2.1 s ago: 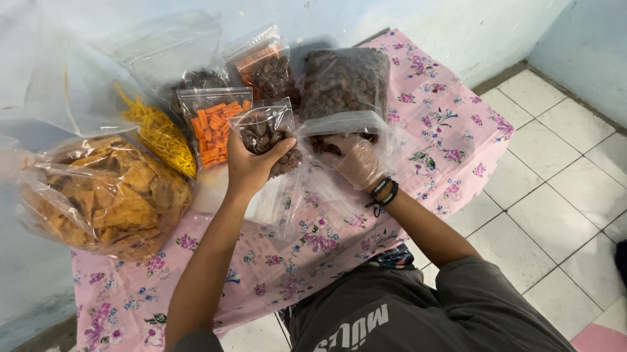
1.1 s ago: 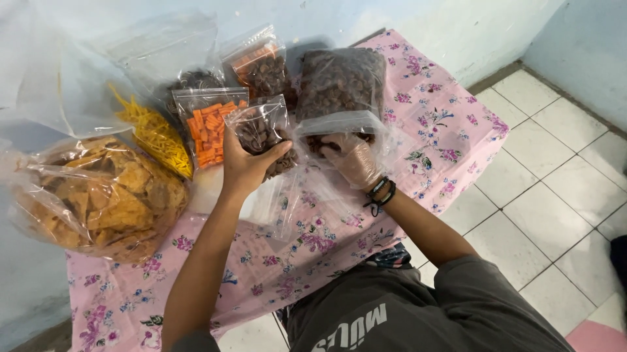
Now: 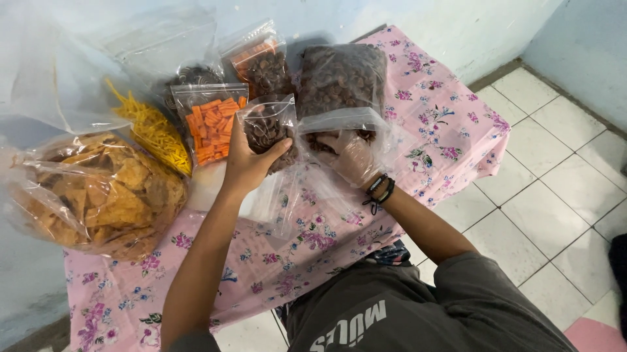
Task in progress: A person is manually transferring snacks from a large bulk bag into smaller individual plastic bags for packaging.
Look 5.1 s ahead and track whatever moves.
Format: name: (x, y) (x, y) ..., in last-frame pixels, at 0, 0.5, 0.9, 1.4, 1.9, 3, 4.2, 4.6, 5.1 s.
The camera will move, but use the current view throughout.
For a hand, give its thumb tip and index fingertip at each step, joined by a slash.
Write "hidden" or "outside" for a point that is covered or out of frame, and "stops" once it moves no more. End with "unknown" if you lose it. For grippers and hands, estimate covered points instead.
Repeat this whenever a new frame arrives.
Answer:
small zip bag of brown snacks: (269, 134) (273, 135) (261, 134) (256, 132) (255, 133) (261, 141) (284, 158) (282, 158) (284, 163)
left hand: (291, 144)/(260, 107) (288, 141)/(260, 106) (282, 140)/(267, 117) (270, 132)/(257, 114) (244, 129)/(237, 103) (287, 148)/(259, 99) (304, 186)/(291, 131) (300, 182)/(289, 129) (299, 190)/(286, 137)
right hand: (318, 153)/(317, 141) (319, 146)/(319, 134) (326, 140)/(326, 135) (305, 150)/(311, 137) (327, 140)/(321, 133) (315, 153)/(324, 143) (317, 157)/(321, 146) (319, 150)/(329, 142) (316, 157)/(324, 148)

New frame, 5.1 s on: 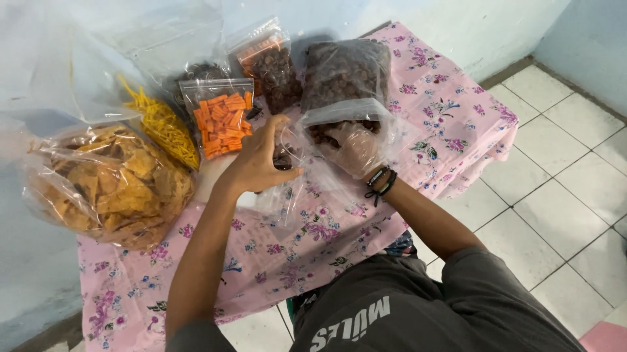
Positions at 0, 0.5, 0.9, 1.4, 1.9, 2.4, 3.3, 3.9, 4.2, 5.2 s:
small zip bag of brown snacks: (285, 152) (291, 150) (290, 150) (292, 150) (295, 150) (294, 149) (296, 152) (296, 147) (297, 145) (290, 140)
handful of brown snacks: hidden hidden (327, 137) (301, 130) (300, 123) (301, 123) (300, 127) hidden hidden hidden
left hand: (300, 178)/(288, 125) (305, 170)/(292, 123) (307, 170)/(294, 120) (315, 161)/(288, 113) (319, 161)/(289, 112) (321, 162)/(289, 112) (319, 162)/(290, 113) (318, 158)/(289, 111) (318, 158)/(289, 111) (315, 154)/(282, 110)
right hand: (320, 150)/(327, 142) (323, 136)/(324, 128) (317, 139)/(319, 130) (293, 139)/(291, 125) (286, 135)/(287, 122) (286, 133)/(286, 118) (294, 137)/(285, 127) (290, 125)/(290, 115) (293, 121)/(293, 114) (291, 109)/(306, 123)

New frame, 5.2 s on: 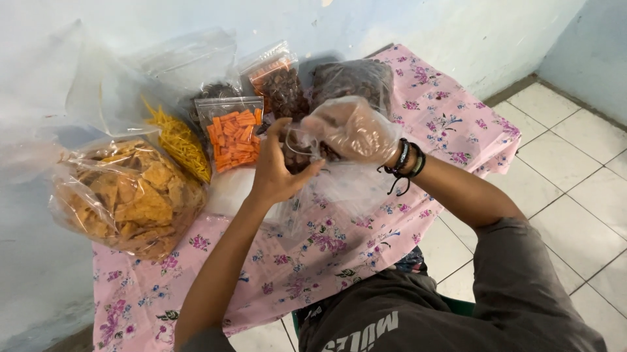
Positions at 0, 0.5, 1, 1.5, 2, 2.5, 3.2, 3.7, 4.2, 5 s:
small zip bag of brown snacks: (298, 153) (289, 150) (292, 148) (294, 150) (301, 153) (307, 161) (307, 164) (300, 177) (296, 185) (299, 179)
handful of brown snacks: hidden hidden hidden (329, 148) (331, 145) (323, 143) (319, 137) hidden hidden hidden
left hand: (322, 165)/(291, 125) (309, 152)/(277, 115) (313, 152)/(280, 115) (317, 157)/(286, 119) (319, 167)/(295, 125) (327, 175)/(311, 128) (323, 173)/(318, 132) (304, 168)/(305, 129) (295, 168)/(303, 131) (311, 174)/(311, 154)
right hand: (299, 123)/(313, 136) (335, 161)/(336, 158) (325, 159)/(320, 150) (328, 154)/(335, 149) (335, 139)/(327, 134) (317, 150)/(311, 142) (310, 145)/(301, 131) (311, 146)/(302, 141) (308, 180)/(286, 154) (311, 150)/(310, 150)

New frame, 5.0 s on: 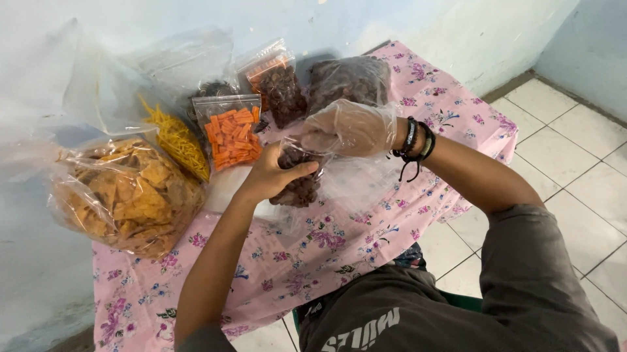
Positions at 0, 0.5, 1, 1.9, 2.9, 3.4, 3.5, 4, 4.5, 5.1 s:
small zip bag of brown snacks: (297, 175) (298, 175) (298, 177) (301, 175) (301, 178) (299, 176) (298, 177) (291, 183) (295, 192) (299, 194)
left hand: (308, 171)/(309, 151) (315, 169)/(317, 151) (322, 167)/(313, 158) (315, 159)/(314, 146) (319, 159)/(316, 153) (313, 156)/(311, 151) (312, 156)/(311, 154) (298, 159)/(297, 156) (311, 165)/(307, 169) (312, 162)/(314, 163)
right hand: (308, 146)/(307, 146) (321, 159)/(326, 158) (311, 152)/(301, 141) (326, 157)/(327, 152) (326, 161)/(320, 160) (315, 164)/(314, 156) (316, 165)/(315, 160) (312, 172)/(312, 164) (317, 174)/(311, 166) (315, 174)/(319, 171)

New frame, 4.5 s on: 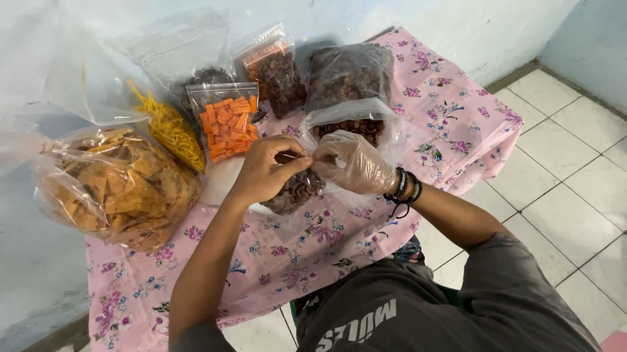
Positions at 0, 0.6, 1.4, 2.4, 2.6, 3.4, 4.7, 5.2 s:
small zip bag of brown snacks: (293, 186) (297, 188) (304, 191) (301, 187) (303, 190) (304, 194) (298, 187) (294, 181)
left hand: (309, 159)/(305, 162) (310, 156)/(312, 157) (322, 164)/(323, 166) (316, 155)/(313, 163) (321, 160)/(319, 167) (324, 167)/(324, 173) (314, 159)/(313, 166) (308, 156)/(306, 161)
right hand: (316, 167)/(309, 159) (313, 167)/(318, 164) (325, 177)/(328, 178) (331, 181)/(326, 181) (330, 187)/(329, 187) (331, 188)/(328, 188) (312, 181)/(321, 180) (317, 183)/(323, 184)

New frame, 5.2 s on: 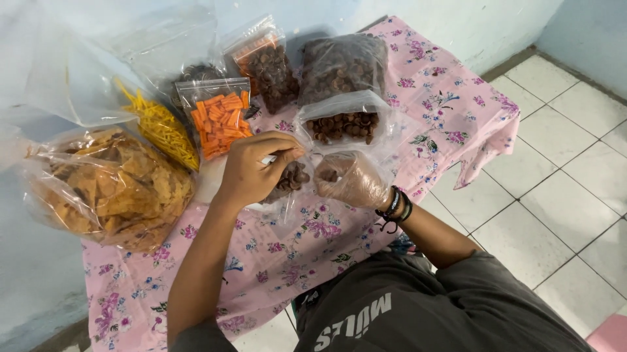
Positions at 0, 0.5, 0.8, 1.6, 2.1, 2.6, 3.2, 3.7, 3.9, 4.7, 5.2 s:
small zip bag of brown snacks: (287, 177) (269, 156) (262, 129) (267, 93) (275, 97) (273, 94) (273, 94) (273, 94) (273, 94) hidden hidden
empty clear zip bag: hidden hidden hidden hidden hidden hidden (327, 181) (325, 175) (330, 171) (313, 122) (313, 127)
left hand: (300, 151)/(299, 156) (265, 127)/(269, 130) (232, 108)/(230, 109) (219, 98)/(197, 79) (253, 123)/(235, 97) (281, 176)/(278, 149) (289, 177)/(285, 147) (305, 194)/(310, 149) (311, 199)/(322, 157) (316, 148)/(300, 143) (314, 149)/(288, 140)
right hand: (311, 178)/(318, 179) (304, 150)/(301, 148) (283, 91)/(287, 94) (285, 63)/(287, 76) (286, 72)/(285, 46) (298, 184)/(300, 178) (342, 203)/(348, 187) (339, 183)/(345, 181) (346, 166)/(351, 173) (318, 158)/(316, 138) (320, 142)/(315, 148)

